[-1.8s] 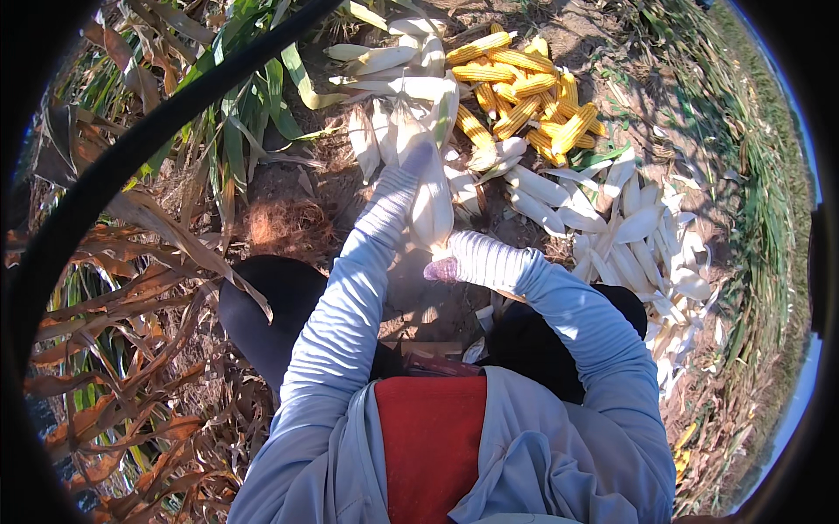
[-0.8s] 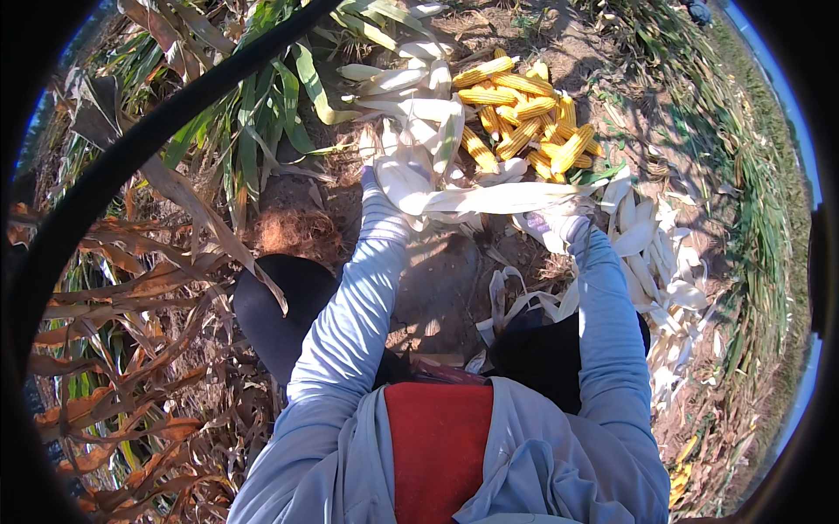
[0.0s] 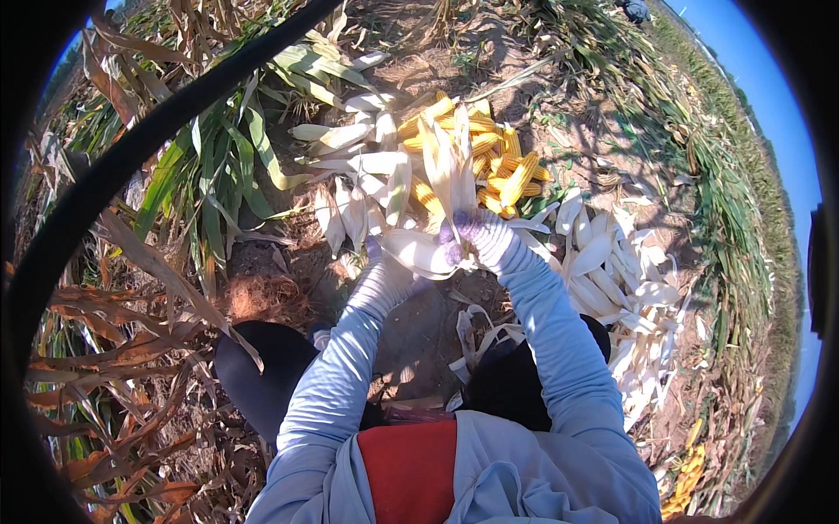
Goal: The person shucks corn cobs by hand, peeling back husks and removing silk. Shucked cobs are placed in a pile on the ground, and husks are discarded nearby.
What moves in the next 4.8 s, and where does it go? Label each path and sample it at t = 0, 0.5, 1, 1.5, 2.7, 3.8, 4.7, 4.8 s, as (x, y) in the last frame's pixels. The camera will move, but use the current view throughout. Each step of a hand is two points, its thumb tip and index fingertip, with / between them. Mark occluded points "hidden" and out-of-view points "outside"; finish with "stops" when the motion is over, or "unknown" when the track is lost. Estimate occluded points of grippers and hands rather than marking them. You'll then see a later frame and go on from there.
corn cob in pale husk: (417, 252) (419, 261) (396, 244) (402, 268) (411, 273) (445, 261) stops
bunch of long pale husks: (450, 168) (423, 199) (420, 195) (392, 208) (396, 228) hidden hidden hidden
left hand: (427, 263)/(423, 238) (390, 231)/(416, 235) (389, 223)/(383, 220) (379, 229)/(401, 230) (391, 238)/(390, 245) (456, 267)/(449, 242) (450, 254)/(448, 248) (444, 250)/(446, 246)
right hand: (455, 221)/(443, 233) (443, 229)/(433, 247) (444, 233)/(436, 244) (414, 253)/(408, 261) (419, 254)/(423, 268) (455, 229)/(455, 222) (466, 222)/(464, 209) (467, 227)/(461, 211)

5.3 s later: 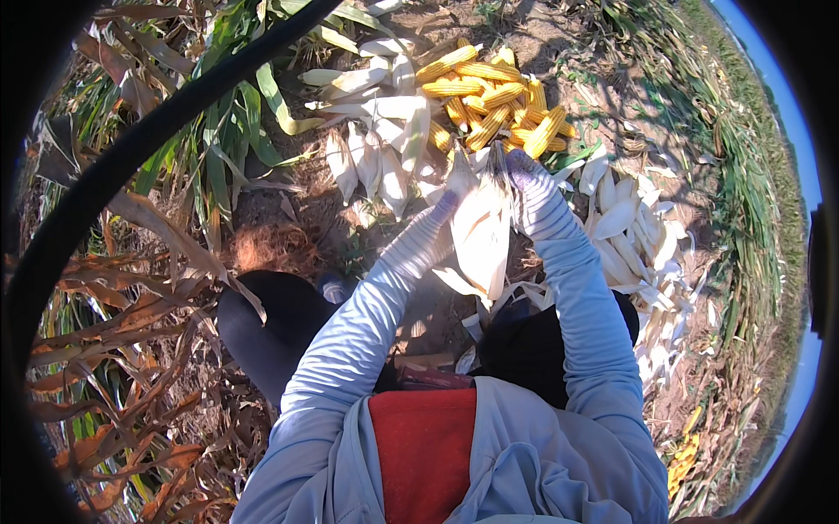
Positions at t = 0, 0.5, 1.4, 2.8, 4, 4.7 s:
corn cob in pale husk: (481, 225) (398, 190) (461, 208) (421, 187) (471, 188) (457, 186)
bunch of cream husk leaves: hidden (506, 175) hidden (470, 288) (452, 304) (438, 316)
left hand: (452, 191)/(478, 193) (357, 168)/(377, 168) (448, 188)/(442, 181) (401, 161)/(414, 160) (506, 214)/(464, 161) (497, 205)/(448, 152)
right hand: (507, 163)/(498, 159) (575, 140)/(567, 133) (465, 193)/(467, 181) (432, 256)/(422, 234) (427, 231)/(424, 222) (426, 229)/(423, 230)

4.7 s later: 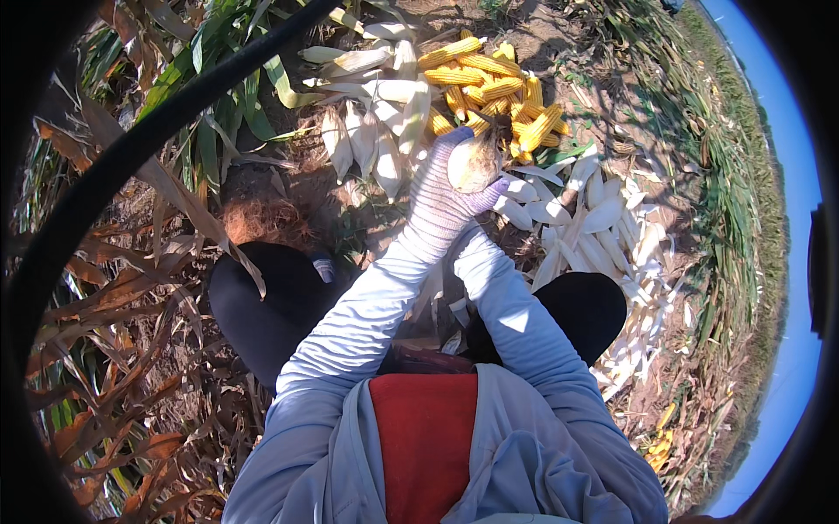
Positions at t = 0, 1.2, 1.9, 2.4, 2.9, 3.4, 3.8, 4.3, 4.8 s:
corn cob in pale husk: (473, 165) (441, 167) (430, 173) (459, 190) (475, 185) (465, 185) (452, 178) (419, 173) (449, 186)
bunch of cream husk leaves: (439, 295) (508, 290) (539, 272) (634, 177) hidden hidden hidden hidden hidden
narrow husk strip: hidden hidden hidden hidden hidden hidden (473, 150) (421, 229) (458, 265)
left hand: (510, 187)/(467, 133) (422, 127)/(444, 133) (426, 136)/(432, 137) (448, 131)/(478, 142) (462, 176)/(462, 156) (469, 170)/(474, 170) (446, 151)/(457, 161) (401, 138)/(426, 150) (426, 150)/(467, 160)
right hand: (431, 207)/(427, 209) (463, 222)/(455, 245) (472, 216)/(462, 196) (658, 188)/(671, 172) (491, 173)/(485, 162) (481, 176)/(477, 168) (474, 179)/(473, 170) (459, 239)/(456, 255) (496, 186)/(488, 178)

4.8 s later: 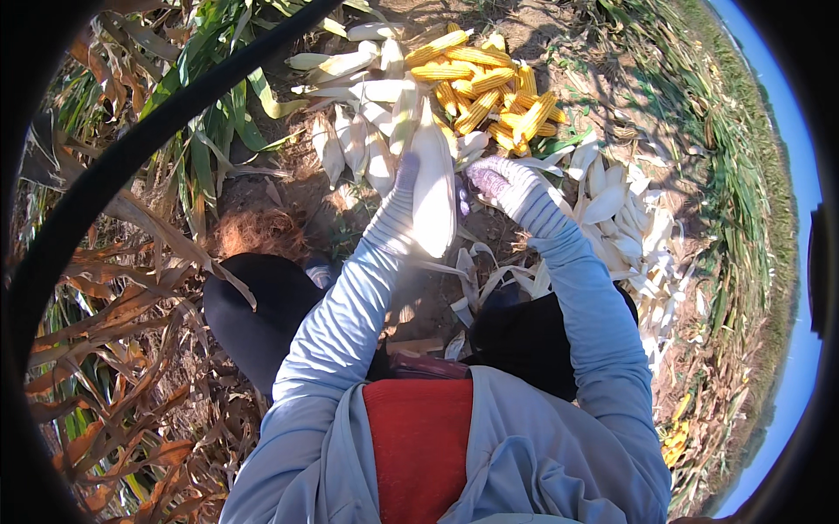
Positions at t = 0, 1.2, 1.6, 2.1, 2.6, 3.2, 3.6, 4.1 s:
corn cob in pale husk: (433, 186) (454, 200) (459, 210) (458, 216) stops
left hand: (404, 151)/(451, 157) (459, 174)/(469, 160) (451, 174)/(476, 183) (461, 170)/(479, 175) (467, 167)/(485, 177) (461, 164)/(480, 177) (461, 166)/(479, 180) (464, 161)/(485, 183)
right hand: (483, 183)/(474, 174) (481, 163)/(480, 153) (480, 169)/(479, 160) (486, 164)/(479, 157) (484, 165)/(480, 157) (495, 175)/(479, 154) (483, 169)/(482, 159) (487, 165)/(480, 154)

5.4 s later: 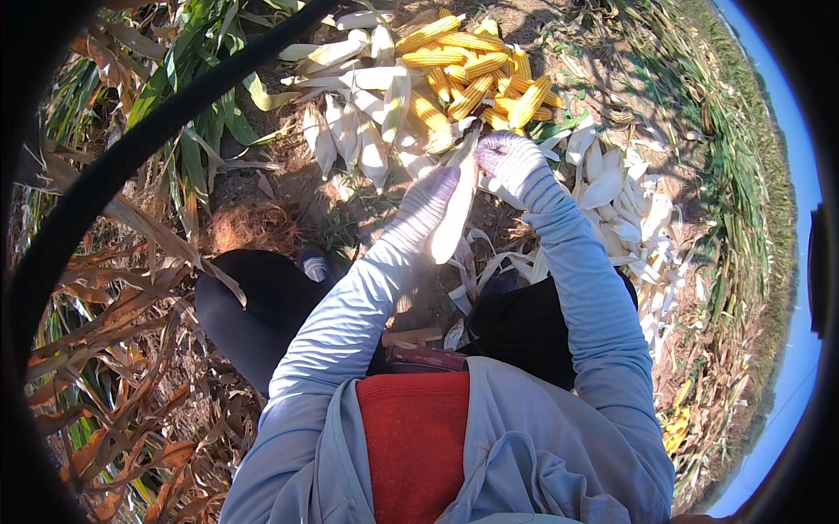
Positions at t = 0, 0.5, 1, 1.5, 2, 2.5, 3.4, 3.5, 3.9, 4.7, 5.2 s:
corn cob in pale husk: (455, 199) (454, 201) (455, 204) (456, 208) (432, 181) (429, 169) (434, 177) (430, 178) (423, 178) (475, 143) (510, 134)
white husk strip: hidden hidden hidden hidden hidden hidden hidden hidden hidden (450, 223) (361, 284)
left hand: (457, 165)/(467, 171) (456, 159)/(472, 161) (456, 159)/(473, 169) (453, 156)/(469, 174) (400, 134)/(436, 137) (392, 123)/(405, 126) (391, 129)/(396, 135) (388, 129)/(392, 138) (380, 129)/(382, 134) (453, 213)/(450, 223) (426, 236)/(423, 219)
right hand: (475, 160)/(474, 149) (477, 161)/(474, 153) (475, 158)/(472, 147) (479, 152)/(476, 146) (464, 158)/(442, 169) (432, 175)/(427, 168) (442, 181)/(438, 175) (444, 182)/(436, 170) (444, 186)/(437, 169) (496, 136)/(468, 140) (543, 131)/(492, 127)

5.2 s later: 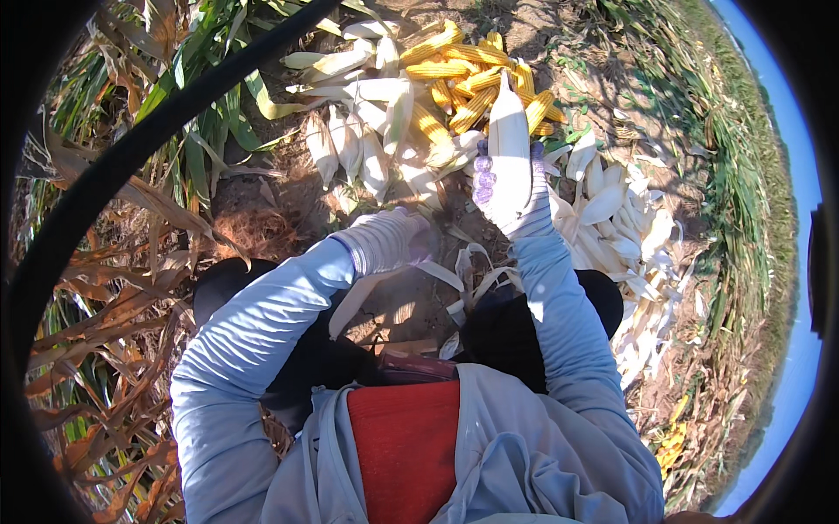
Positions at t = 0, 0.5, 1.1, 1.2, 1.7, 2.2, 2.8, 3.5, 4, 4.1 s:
corn cob in pale husk: (509, 151) (441, 199) (424, 190) (423, 191) (424, 192) (424, 195) (421, 199) (446, 185) (478, 180) (497, 175)
white husk strip: (357, 296) (409, 319) stops
broad husk leaf: hidden hidden hidden hidden hidden hidden hidden (412, 195) (409, 208) (429, 210)
left hand: (422, 251)/(420, 233) (420, 140)/(425, 145) (410, 142)/(405, 146) (407, 142)/(405, 146) (402, 146)/(406, 148) (397, 143)/(397, 146) (393, 138)/(397, 141) (406, 142)/(416, 153) (416, 133)/(429, 152) (432, 163)/(429, 182)
right hand: (542, 148)/(491, 143) (478, 177)/(426, 194) (417, 220)/(422, 191) (417, 222)/(421, 192) (419, 224)/(427, 188) (426, 221)/(420, 208) (422, 230)/(417, 218) (430, 205)/(428, 182) (515, 152)/(484, 150) (540, 145)/(498, 142)

